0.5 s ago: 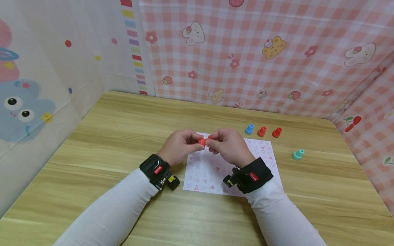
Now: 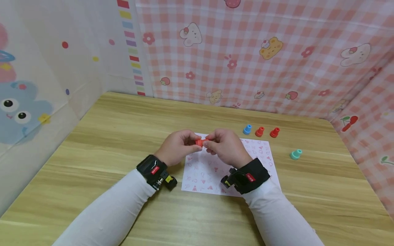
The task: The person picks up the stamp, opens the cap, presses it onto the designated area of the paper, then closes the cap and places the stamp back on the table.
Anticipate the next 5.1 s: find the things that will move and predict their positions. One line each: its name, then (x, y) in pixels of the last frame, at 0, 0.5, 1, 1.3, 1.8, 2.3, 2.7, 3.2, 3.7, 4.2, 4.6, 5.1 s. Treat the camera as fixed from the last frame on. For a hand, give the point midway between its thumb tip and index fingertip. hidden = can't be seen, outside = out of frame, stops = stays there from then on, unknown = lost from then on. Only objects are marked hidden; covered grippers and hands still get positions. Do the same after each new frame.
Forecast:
red stamp: (200, 143) (226, 134) (280, 132) (291, 136) (296, 140) (293, 141) stops
red stamp: (275, 133) (275, 133) (275, 133) (275, 133) (275, 133) (275, 133) (275, 133) (275, 133) (275, 133) (273, 133) (274, 130) (272, 122)
left hand: (200, 143) (201, 138) (193, 142) (188, 142) unknown
right hand: (204, 142) (225, 133) (273, 130) (286, 132) (290, 136) (287, 137) (285, 137) (276, 129) (271, 127) (269, 129) (270, 126) (269, 119)

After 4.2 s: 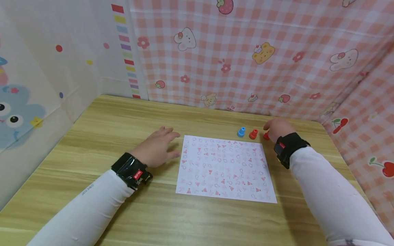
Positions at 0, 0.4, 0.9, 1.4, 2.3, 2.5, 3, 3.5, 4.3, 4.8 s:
red stamp: (267, 135) (267, 133) (265, 124) (250, 127) (218, 135) (213, 137) (203, 144) stops
red stamp cap: hidden hidden hidden hidden (214, 135) (209, 137) (199, 144) stops
right hand: (263, 131) (264, 129) (262, 121) (249, 123) (219, 133) (214, 136) (206, 143) (205, 144) (201, 147) (201, 147)

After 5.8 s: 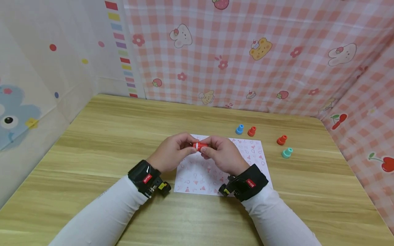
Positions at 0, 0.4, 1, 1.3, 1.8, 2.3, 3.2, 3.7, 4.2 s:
red stamp: (200, 146) (200, 146) (203, 144) (203, 142) (202, 139) (201, 136) (192, 141) (191, 145) (191, 145)
red stamp cap: (195, 146) (195, 146) (186, 135) (182, 133) (178, 131) stops
left hand: (197, 146) (197, 146) (188, 137) (184, 134) (180, 132) stops
right hand: (199, 146) (199, 146) (201, 144) (201, 142) (200, 138) (200, 135) (191, 140) (189, 142) (189, 142)

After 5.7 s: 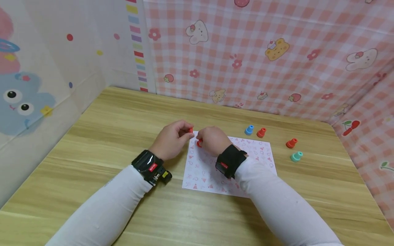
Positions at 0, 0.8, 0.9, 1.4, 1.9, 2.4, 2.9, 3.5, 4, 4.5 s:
red stamp: (200, 143) (200, 142) (203, 138) (209, 133) (206, 137) (205, 138) (204, 138) (203, 139) (205, 139) (243, 132)
red stamp cap: (191, 129) (190, 130) (190, 129) (195, 133) (199, 136) (199, 138) (199, 138) (199, 139) (201, 140) (240, 134)
left hand: (193, 131) (193, 131) (193, 131) (196, 134) (200, 137) (200, 139) (200, 140) (201, 140) (203, 141) (197, 141)
right hand: (198, 140) (199, 139) (201, 137) (208, 132) (206, 137) (204, 139) (204, 140) (204, 139) (206, 140) (242, 130)

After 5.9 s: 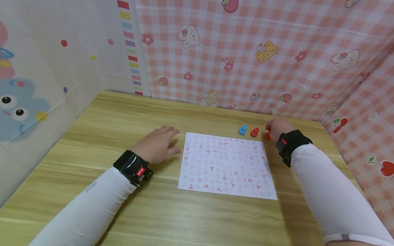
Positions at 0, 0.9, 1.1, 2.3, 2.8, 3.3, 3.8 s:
orange-red stamp: (254, 132) hidden hidden (241, 125) (227, 130) (216, 134) (211, 140)
right hand: (265, 131) (244, 128) (245, 128) (238, 119) (225, 124) (215, 130) (210, 134)

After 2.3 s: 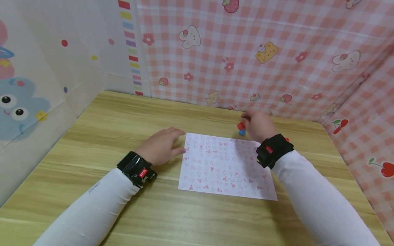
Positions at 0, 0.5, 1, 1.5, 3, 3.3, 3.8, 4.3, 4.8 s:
orange-red stamp: (241, 126) (228, 130) (217, 135) (211, 140) (199, 145) stops
left hand: (185, 142) (189, 141) (194, 140) (197, 139) (199, 146) stops
right hand: (238, 119) (225, 125) (216, 131) (210, 134) (200, 140) (198, 143) stops

